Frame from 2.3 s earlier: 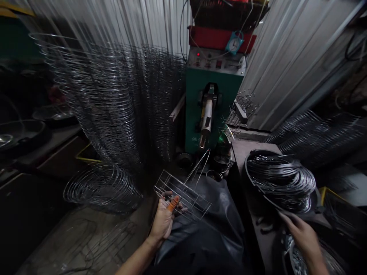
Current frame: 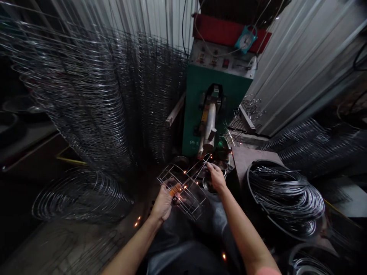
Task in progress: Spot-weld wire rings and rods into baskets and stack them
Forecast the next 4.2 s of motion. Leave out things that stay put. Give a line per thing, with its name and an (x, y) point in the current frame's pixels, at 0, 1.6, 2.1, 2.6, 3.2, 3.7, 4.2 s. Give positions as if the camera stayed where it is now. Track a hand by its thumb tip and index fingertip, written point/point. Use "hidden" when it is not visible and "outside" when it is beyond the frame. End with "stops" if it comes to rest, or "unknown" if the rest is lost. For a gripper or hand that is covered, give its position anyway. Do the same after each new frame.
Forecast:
round wire basket with handle: (182, 191) (178, 210) (182, 216) (183, 210) (177, 210) (170, 217) (175, 216)
left hand: (181, 185)/(174, 181) (169, 242)/(173, 218) (168, 215)/(166, 199) (175, 214)/(171, 203) (166, 226)/(164, 218) (159, 244)/(156, 233) (167, 233)/(166, 221)
right hand: (207, 165)/(205, 168) (293, 246)/(290, 251) unknown

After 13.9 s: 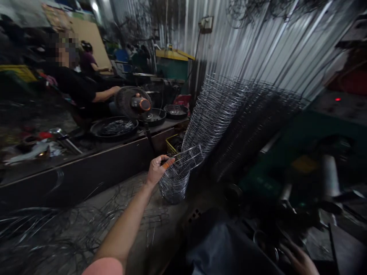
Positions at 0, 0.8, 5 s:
curved wire basket frame: (186, 160) (293, 264) (274, 252)
left hand: (173, 159)/(172, 161) (269, 230)/(262, 217) (278, 243)/(271, 231)
right hand: (279, 235)/(280, 237) outside/(298, 274) unknown

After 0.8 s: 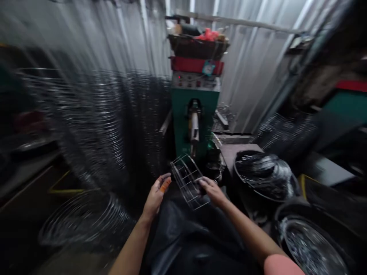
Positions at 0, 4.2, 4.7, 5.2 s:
bent wire handle: hidden hidden (215, 166) (206, 175)
left hand: (171, 178)/(170, 173) (185, 178)/(184, 175) (175, 166)/(186, 168) (192, 174)/(189, 171)

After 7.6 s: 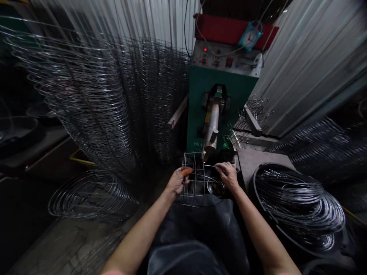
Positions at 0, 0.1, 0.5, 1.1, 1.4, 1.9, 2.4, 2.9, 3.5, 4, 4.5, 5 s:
curved wire basket frame: (194, 179) (194, 179) (194, 177) (193, 178) (194, 178) (193, 179) (193, 174) (192, 173) (192, 170) (193, 170) (187, 186) (183, 198)
bent wire handle: (212, 171) (212, 171) (212, 169) (211, 168) (212, 168) (216, 169) (214, 165) (214, 163) (215, 160) (215, 159) (212, 177) (208, 185)
left hand: (193, 170)/(189, 170) (193, 170)/(189, 169) (194, 168)/(190, 168) (193, 168)/(190, 167) (194, 167)/(190, 167) (194, 168)/(190, 168) (194, 165)/(189, 164) (194, 163)/(190, 162) (195, 160)/(190, 159) (195, 158)/(189, 158) (187, 177)/(182, 175) (178, 188)/(177, 185)
right hand: (216, 166)/(214, 167) (215, 166)/(214, 167) (215, 164)/(214, 165) (215, 163)/(214, 164) (215, 163)/(214, 164) (209, 175)/(205, 175) (220, 169)/(218, 170) (223, 167)/(221, 168) (222, 164)/(221, 165) (223, 163)/(221, 164) (220, 182)/(219, 182) (215, 188)/(215, 188)

